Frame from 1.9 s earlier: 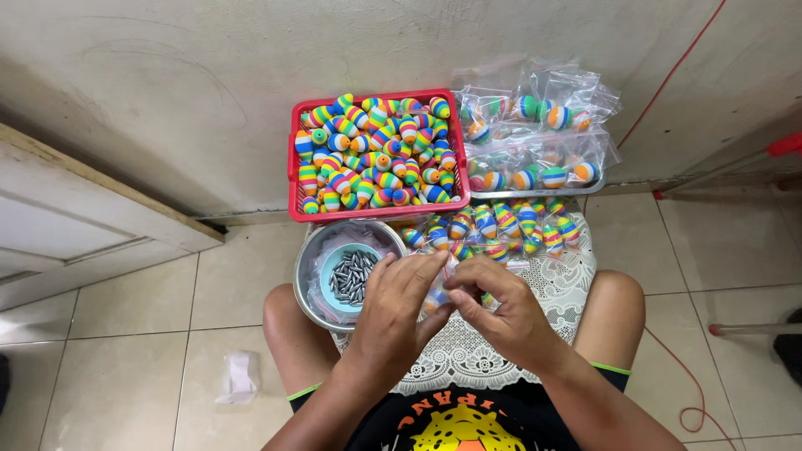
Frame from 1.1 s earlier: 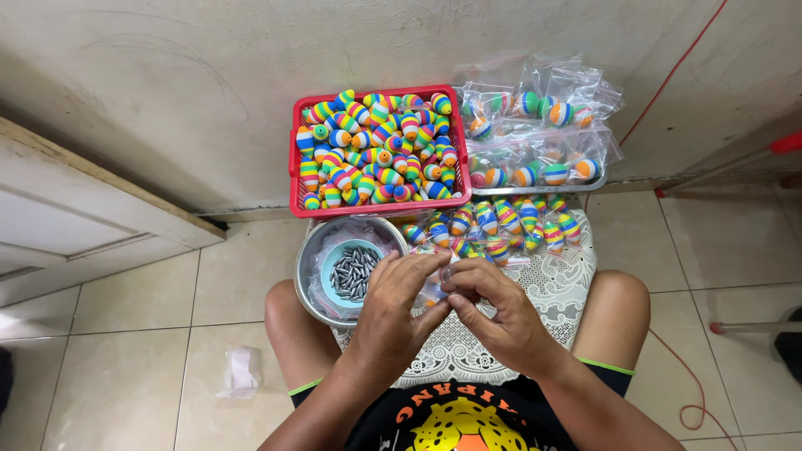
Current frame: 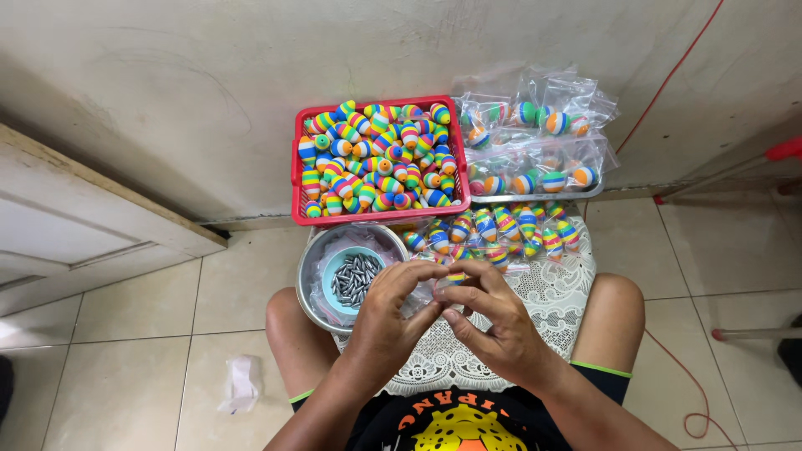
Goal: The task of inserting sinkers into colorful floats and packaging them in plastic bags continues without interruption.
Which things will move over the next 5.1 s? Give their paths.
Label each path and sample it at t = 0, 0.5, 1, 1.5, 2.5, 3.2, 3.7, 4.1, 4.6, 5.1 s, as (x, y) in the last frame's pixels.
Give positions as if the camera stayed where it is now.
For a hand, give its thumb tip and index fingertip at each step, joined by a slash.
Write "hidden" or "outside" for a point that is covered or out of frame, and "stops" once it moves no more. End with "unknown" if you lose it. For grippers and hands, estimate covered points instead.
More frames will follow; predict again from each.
small clear zip bag: (434, 288) (428, 297) (430, 296) (427, 296) (421, 296) (426, 297) (417, 302) (310, 282) (343, 277) (378, 284)
left hand: (446, 302)/(448, 275) (442, 310)/(446, 283) (446, 313)/(443, 277) (445, 314)/(437, 276) (444, 311)/(425, 264) (446, 307)/(437, 279) (433, 311)/(425, 285) (328, 285)/(305, 262) (361, 289)/(338, 257) (396, 301)/(378, 265)
right hand: (447, 315)/(434, 296) (443, 315)/(428, 303) (442, 315)/(430, 300) (435, 317)/(433, 291) (436, 313)/(432, 283) (439, 309)/(436, 284) (442, 311)/(437, 289) (429, 281)/(424, 255) (428, 281)/(426, 257) (409, 257)/(413, 239)

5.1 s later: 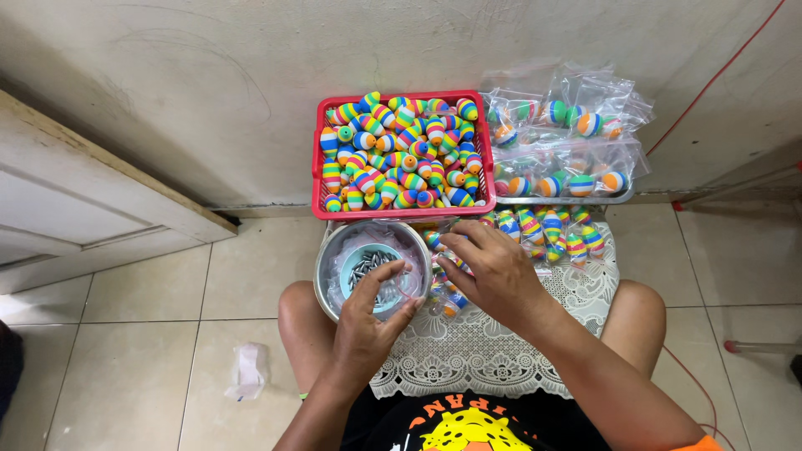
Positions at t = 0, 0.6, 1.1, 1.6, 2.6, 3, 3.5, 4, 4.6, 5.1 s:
small clear zip bag: (401, 284) (404, 268) (410, 256) (446, 265) (468, 266) (462, 274) (456, 278) (458, 270) (453, 276) (458, 282)
rainbow striped float with orange tip: hidden hidden (435, 186) (480, 252) (464, 267) (454, 275) (447, 280) (449, 267) (440, 277) (452, 287)
left hand: (419, 303)/(402, 265) (422, 282)/(406, 246) (426, 269)/(402, 227) (474, 276)/(458, 234) (485, 289)/(446, 216) (482, 290)/(466, 247) (470, 286)/(463, 261) (460, 275)/(457, 248) (454, 278)/(448, 273) (468, 291)/(467, 263)
right hand: (435, 258)/(439, 240) (403, 188)/(414, 176) (428, 196)/(435, 178) (481, 266)/(493, 240) (492, 279)/(487, 276) (493, 284)/(486, 284) (484, 289)/(476, 291) (482, 291)/(475, 294) (487, 291)/(485, 297) (480, 299)/(482, 300)

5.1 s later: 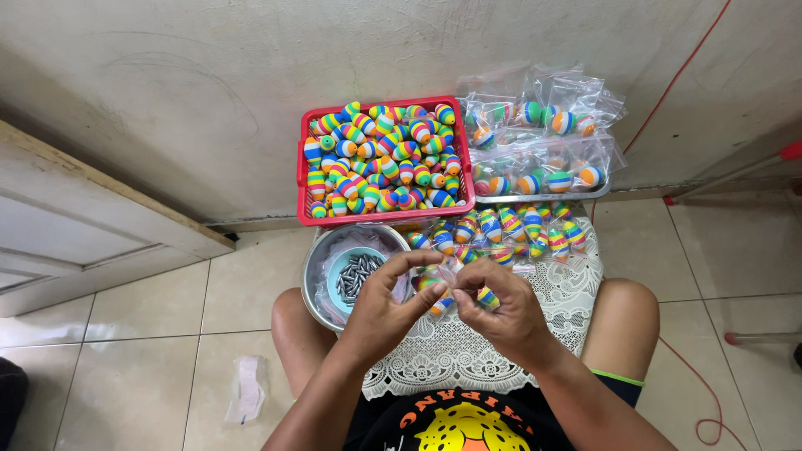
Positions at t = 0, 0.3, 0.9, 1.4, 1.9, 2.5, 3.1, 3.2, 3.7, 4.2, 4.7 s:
small clear zip bag: (434, 279) (444, 283) (452, 286) (448, 285) (442, 291) (453, 305) (442, 304) (440, 306) (451, 318) (459, 324) (489, 291)
rainbow striped float with orange tip: (429, 284) (439, 293) (447, 297) (438, 293) (438, 297) (439, 303) (440, 309) (435, 313) (446, 321) (455, 328) (481, 293)
left hand: (443, 287)/(442, 261) (448, 279)/(447, 281) (453, 286)/(453, 288) (453, 287)/(452, 288) (432, 282)/(434, 287) (457, 307)/(455, 306) (431, 297)/(432, 300) (430, 297)/(431, 301) (454, 315)/(448, 317) (467, 333)/(463, 323) (475, 356)/(465, 314)
right hand: (456, 294)/(458, 295) (453, 294)/(453, 283) (458, 291)/(455, 291) (456, 293)/(456, 294) (458, 303)/(462, 311) (456, 312)/(459, 315) (452, 315)/(463, 324) (450, 317)/(463, 326) (447, 328)/(454, 323) (469, 325)/(473, 329) (514, 277)/(516, 273)

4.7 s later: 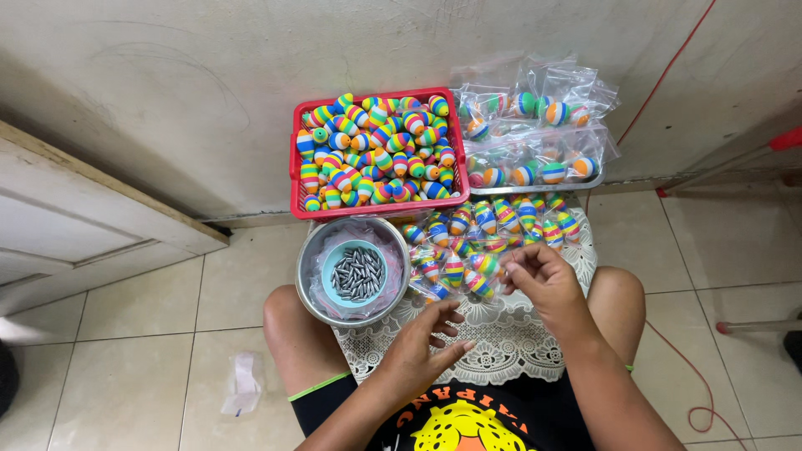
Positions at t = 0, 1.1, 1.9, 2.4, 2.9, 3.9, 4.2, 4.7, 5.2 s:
small clear zip bag: hidden hidden hidden hidden hidden hidden (342, 270) (370, 272) (427, 277)
left hand: (472, 345)/(461, 305) (402, 311)/(401, 293) (339, 284)/(335, 280) (330, 253)/(329, 247) (334, 310)/(313, 297) (317, 285)/(316, 293) (322, 274)/(322, 279) (366, 266)/(357, 263) (418, 281)/(404, 245)
right hand: (511, 268)/(512, 263) (474, 287)/(479, 276) (468, 324)/(473, 311) (468, 323)/(473, 312) (469, 322)/(473, 312) (472, 321)/(475, 311) (472, 321)/(476, 311) (475, 313)/(476, 301) (431, 278)/(429, 278)

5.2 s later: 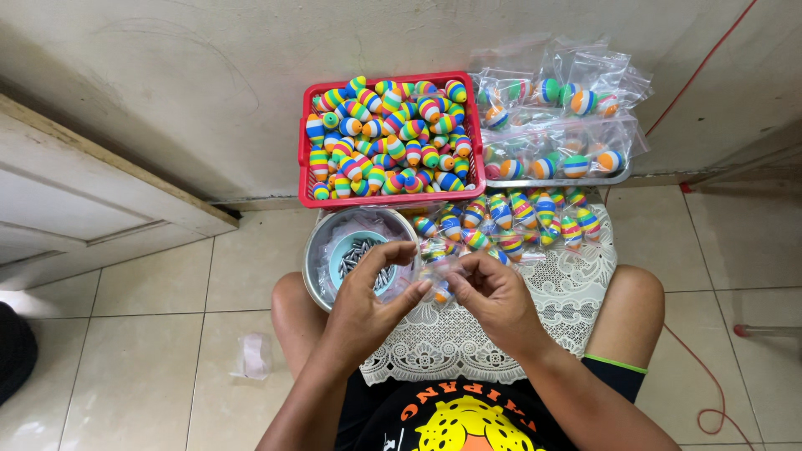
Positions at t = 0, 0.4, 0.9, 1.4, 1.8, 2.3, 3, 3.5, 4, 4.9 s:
small clear zip bag: (437, 274) (448, 276) (457, 276) (432, 277) (449, 266) (451, 270) (454, 280) (452, 284) (450, 271) (448, 292)
left hand: (428, 280)/(414, 241) (441, 257)/(444, 259) (442, 261)/(446, 266) (414, 249)/(417, 251) (436, 266)/(425, 253) (439, 283)/(416, 238) (467, 301)/(460, 262) (463, 307)/(460, 261) (439, 286)/(425, 233) (470, 305)/(458, 270)
right hand: (441, 276)/(439, 276) (461, 278)/(449, 291) (477, 273)/(457, 287) (436, 289)/(435, 283) (466, 266)/(463, 260) (478, 263)/(473, 277) (491, 282)/(482, 265) (471, 290)/(462, 294) (480, 284)/(470, 287) (456, 313)/(453, 289)

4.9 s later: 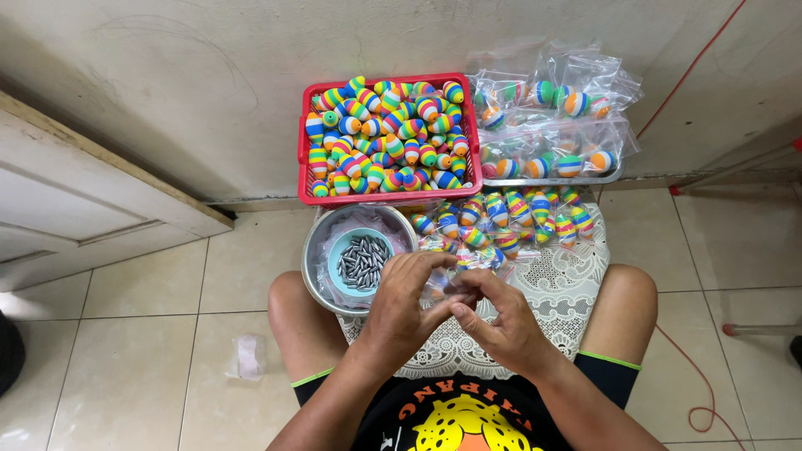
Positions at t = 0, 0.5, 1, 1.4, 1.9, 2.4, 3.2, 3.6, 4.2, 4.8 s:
small clear zip bag: (446, 287) (438, 280) (438, 288) (425, 279) (403, 274) (412, 281) (416, 284) (416, 279) (439, 268) (445, 273)
rainbow striped float with yellow tip: (454, 93) (454, 93) (454, 93) (454, 93) (454, 93) (452, 91) (475, 86) (520, 171) (485, 260) (476, 267)
left hand: (468, 299)/(456, 265) (457, 286)/(445, 262) (459, 301)/(448, 269) (445, 285)/(433, 262) (424, 285)/(407, 254) (428, 296)/(416, 262) (438, 300)/(424, 266) (440, 293)/(423, 263) (461, 281)/(447, 238) (474, 283)/(464, 242)
right hand: (454, 307)/(450, 285) (448, 311)/(440, 294) (447, 309)/(440, 277) (438, 306)/(431, 271) (464, 237)/(458, 221) (464, 106)/(461, 84) (476, 104)/(478, 78) (517, 185)/(522, 163) (494, 274)/(502, 243) (499, 268)/(490, 249)

